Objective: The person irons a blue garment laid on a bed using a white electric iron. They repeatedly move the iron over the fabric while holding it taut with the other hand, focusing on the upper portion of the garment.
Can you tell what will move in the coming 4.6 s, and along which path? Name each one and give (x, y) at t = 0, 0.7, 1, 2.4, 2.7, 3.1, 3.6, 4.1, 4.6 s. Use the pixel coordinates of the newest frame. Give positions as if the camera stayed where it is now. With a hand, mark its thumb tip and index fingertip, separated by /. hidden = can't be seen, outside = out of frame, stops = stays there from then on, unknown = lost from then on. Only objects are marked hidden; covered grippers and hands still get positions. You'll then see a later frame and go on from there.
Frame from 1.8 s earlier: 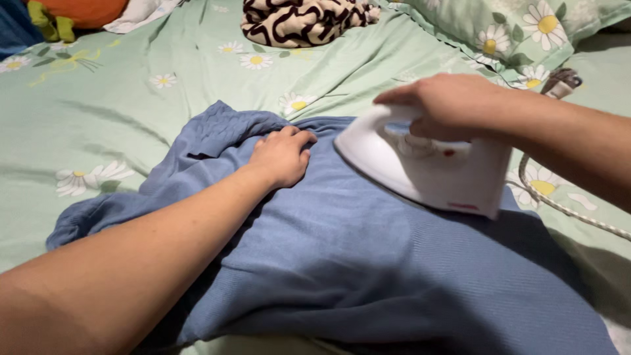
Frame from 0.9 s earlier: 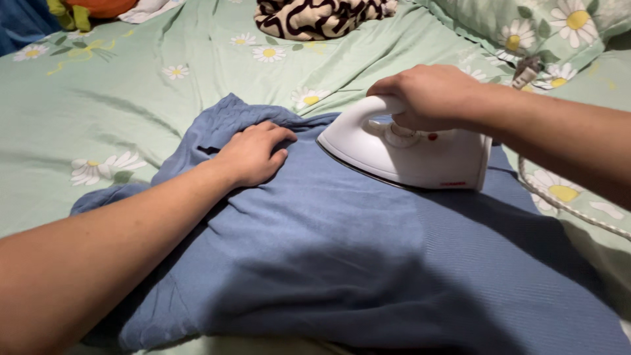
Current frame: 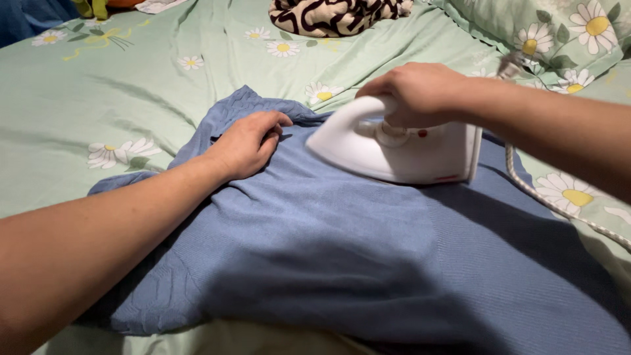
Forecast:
white electric iron: (399, 144) (394, 151) (367, 154) (367, 150) (420, 139) (456, 138) (446, 137) (368, 153) (345, 159)
left hand: (274, 135)/(285, 123) (258, 144)/(268, 128) (232, 137)/(245, 114) (226, 144)/(248, 121) (227, 144)/(248, 121) (227, 145)/(248, 123) (226, 145)/(248, 124) (232, 146)/(249, 128) (238, 133)/(248, 128)
right hand: (395, 125)/(364, 104) (383, 137)/(354, 114) (354, 144)/(321, 121) (356, 135)/(319, 117) (409, 123)/(379, 100) (444, 119)/(416, 87) (437, 114)/(413, 83) (356, 135)/(324, 103) (331, 146)/(304, 116)

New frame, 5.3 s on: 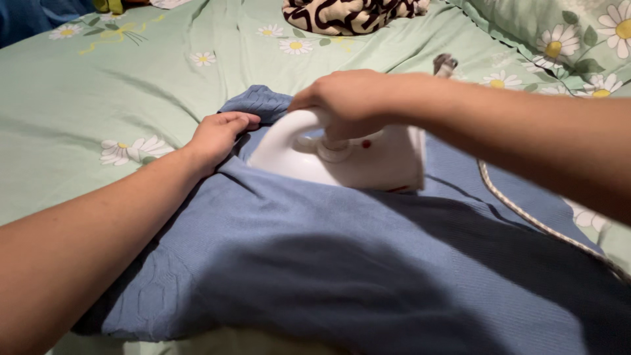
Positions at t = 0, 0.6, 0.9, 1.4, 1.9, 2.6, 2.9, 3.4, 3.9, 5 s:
white electric iron: (341, 156) (382, 150) (427, 168) (424, 174) (385, 172) (454, 160) (498, 172) (439, 173) (456, 178) (438, 200)
blue knit garment: (353, 231) (352, 232) (353, 233) (354, 235) (356, 233) (354, 233) (352, 236) (353, 235) (355, 235) (360, 242)
left hand: (248, 118)/(260, 121) (254, 125)/(261, 124) (254, 125)/(260, 124) (255, 125)/(261, 124) (249, 118)/(259, 124) (252, 122)/(262, 125) (258, 128)/(264, 126) (259, 129)/(264, 127) (260, 131)/(264, 128) (292, 190)/(293, 180)
right hand: (335, 142)/(298, 114) (373, 135)/(345, 114) (407, 149)/(373, 128) (397, 163)/(346, 135) (362, 162)/(309, 141) (428, 141)/(402, 112) (472, 159)/(437, 132) (426, 158)/(390, 133) (429, 165)/(396, 137) (420, 187)/(383, 148)

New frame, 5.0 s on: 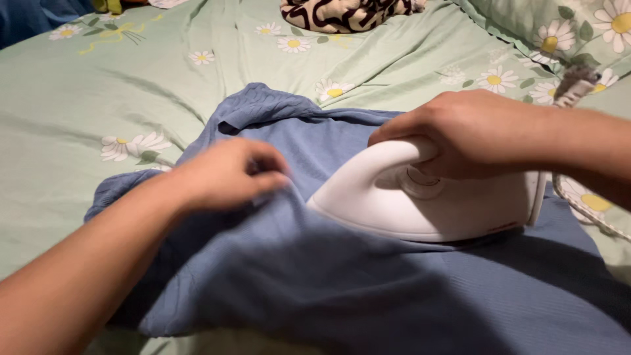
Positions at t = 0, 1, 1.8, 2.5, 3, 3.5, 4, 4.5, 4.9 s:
white electric iron: (430, 194) (327, 175) (390, 177) (417, 150) (423, 146) (431, 143) (456, 141) (445, 133) (443, 133)
blue knit garment: (353, 237) (344, 230) (344, 232) (346, 227) stops
left hand: (284, 185)/(285, 175) (212, 146)/(212, 152) (206, 146)/(210, 149) (246, 144)/(216, 142) (248, 136)/(241, 136) stops
right hand: (413, 182)/(376, 143) (321, 164)/(280, 130) (372, 161)/(339, 138) (407, 132)/(380, 98) (418, 131)/(388, 105) (421, 132)/(399, 107) (444, 127)/(418, 105) (434, 122)/(413, 94) (440, 115)/(420, 85)

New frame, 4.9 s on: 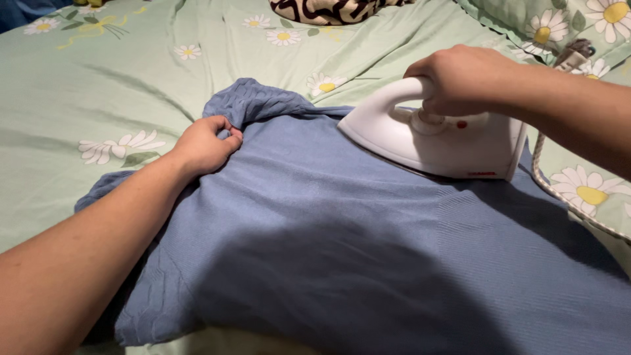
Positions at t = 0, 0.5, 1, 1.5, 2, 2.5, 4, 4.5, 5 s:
white electric iron: (436, 134) (429, 136) (394, 144) (401, 151) (490, 159) (478, 165) (480, 226) (429, 201) (515, 187)
blue knit garment: (343, 227) (346, 227) (350, 225) (348, 226) (350, 226) (348, 228) (336, 230) (337, 244) (354, 230)
left hand: (241, 137)/(231, 139) (240, 137)/(234, 138) (240, 137)/(233, 138) (239, 138)/(232, 140) (241, 138)/(235, 140) (254, 147)/(226, 131) (237, 143)/(243, 142) (242, 146)/(243, 143) (337, 145)/(328, 105)
right hand: (433, 117)/(411, 87) (413, 120)/(388, 82) (386, 131)/(343, 96) (410, 135)/(354, 103) (495, 137)/(442, 101) (489, 145)/(432, 108) (492, 205)/(424, 164) (431, 182)/(375, 140) (538, 159)/(468, 129)

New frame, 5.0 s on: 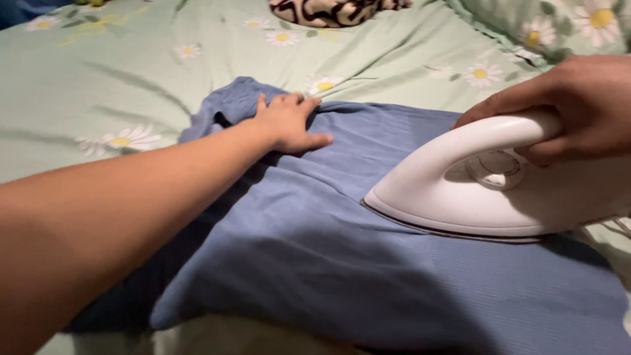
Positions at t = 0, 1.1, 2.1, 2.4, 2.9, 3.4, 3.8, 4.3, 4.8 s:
white electric iron: (503, 182) (425, 166) (315, 173) (324, 172) (331, 161) (389, 166) (403, 167) (380, 161) (391, 159)
blue knit garment: (345, 225) (335, 228) (318, 231) (318, 233) (320, 226) stops
left hand: (329, 140)/(320, 100) (229, 153)/(206, 140) (178, 132)/(184, 135) (178, 130)/(188, 136) (178, 132)/(187, 137) (179, 132)/(187, 137) (179, 131)/(186, 137) (217, 157)/(182, 165) (199, 136)/(201, 154)
right hand: (526, 154)/(458, 125) (435, 150)/(394, 110) (317, 148)/(279, 121) (328, 152)/(279, 125) (332, 140)/(298, 108) (392, 143)/(360, 109) (407, 148)/(362, 119) (389, 143)/(349, 111) (385, 146)/(361, 110)

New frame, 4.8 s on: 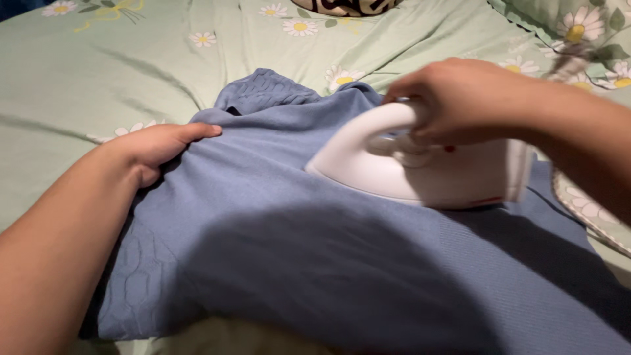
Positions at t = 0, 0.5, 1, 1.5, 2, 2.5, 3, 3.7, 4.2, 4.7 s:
white electric iron: (419, 161) (500, 167) (443, 171) (450, 168) (474, 172) (512, 170) (420, 135) (441, 148) (446, 145) (457, 142)
left hand: (220, 130)/(220, 148) (220, 129)/(222, 148) (218, 132)/(219, 148) (237, 136)/(217, 160) (229, 138)/(222, 152) (226, 135)/(222, 150) (225, 135)/(223, 149) (223, 136)/(224, 149) (224, 135)/(222, 146) (229, 142)/(217, 145)
right hand: (414, 147)/(389, 108) (489, 152)/(453, 114) (430, 154)/(399, 117) (438, 157)/(394, 118) (459, 163)/(424, 120) (503, 159)/(463, 119) (406, 120)/(391, 80) (442, 132)/(401, 101) (446, 129)/(412, 100) (458, 128)/(423, 99)

